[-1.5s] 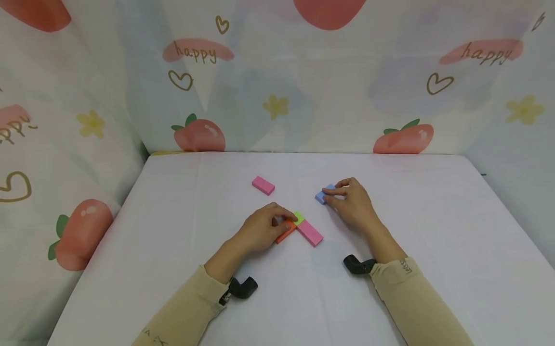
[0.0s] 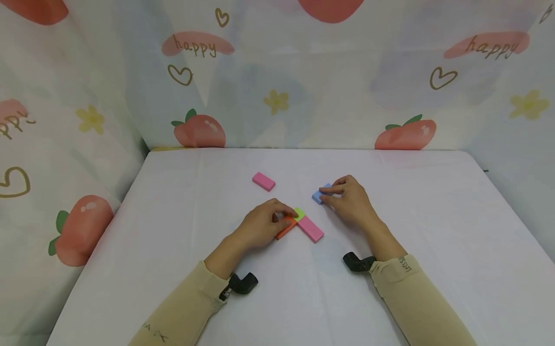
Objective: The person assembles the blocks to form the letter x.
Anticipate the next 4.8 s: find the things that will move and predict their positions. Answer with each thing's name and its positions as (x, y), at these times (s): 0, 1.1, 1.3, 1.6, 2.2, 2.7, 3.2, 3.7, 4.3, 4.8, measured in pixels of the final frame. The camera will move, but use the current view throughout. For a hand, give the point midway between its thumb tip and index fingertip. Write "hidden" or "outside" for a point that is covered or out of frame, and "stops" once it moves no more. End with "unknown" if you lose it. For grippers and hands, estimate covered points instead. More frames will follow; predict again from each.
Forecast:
light blue rectangular block: (323, 193) (320, 196) (320, 196) (318, 198) (316, 199) (314, 199) (314, 202) (311, 203) stops
right hand: (331, 193) (329, 196) (328, 197) (326, 198) (325, 199) (323, 200) (321, 203) (318, 204) stops

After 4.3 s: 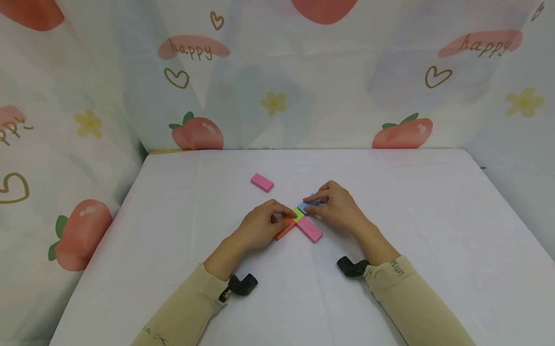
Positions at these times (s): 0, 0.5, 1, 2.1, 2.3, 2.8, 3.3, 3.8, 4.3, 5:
right hand: (315, 206) (314, 206) (314, 207) (314, 208) (314, 207) (314, 207) (313, 205) (314, 202) (314, 212) (310, 220)

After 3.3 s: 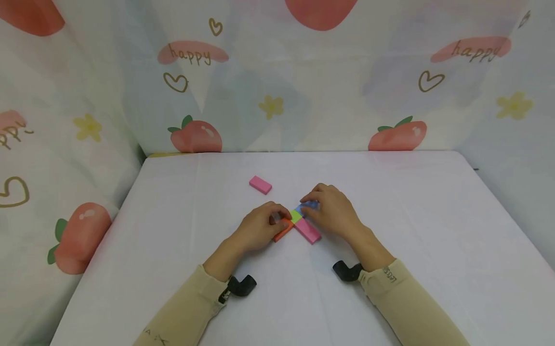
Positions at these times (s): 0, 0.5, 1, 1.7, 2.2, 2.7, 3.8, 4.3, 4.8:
left hand: (300, 221) (300, 221) (300, 221) (300, 221) (299, 221) (300, 220) (299, 220) (296, 216) (291, 208)
right hand: (311, 207) (312, 204) (312, 213) (308, 221) stops

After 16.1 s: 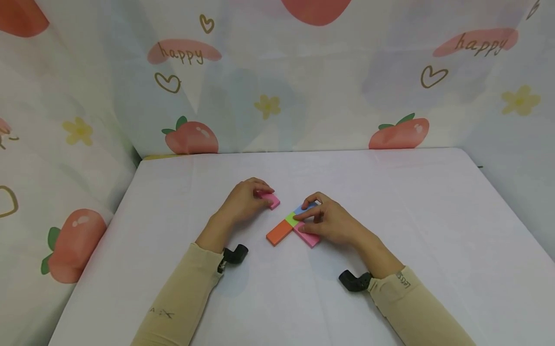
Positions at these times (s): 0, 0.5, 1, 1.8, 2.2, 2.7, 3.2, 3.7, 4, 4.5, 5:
pink rectangular block: (269, 199) (270, 199) (271, 200) (275, 202) (277, 204) (278, 204) stops
left hand: (282, 197) (282, 197) (284, 198) (289, 201) (291, 203) (291, 203) (292, 204) (293, 205) stops

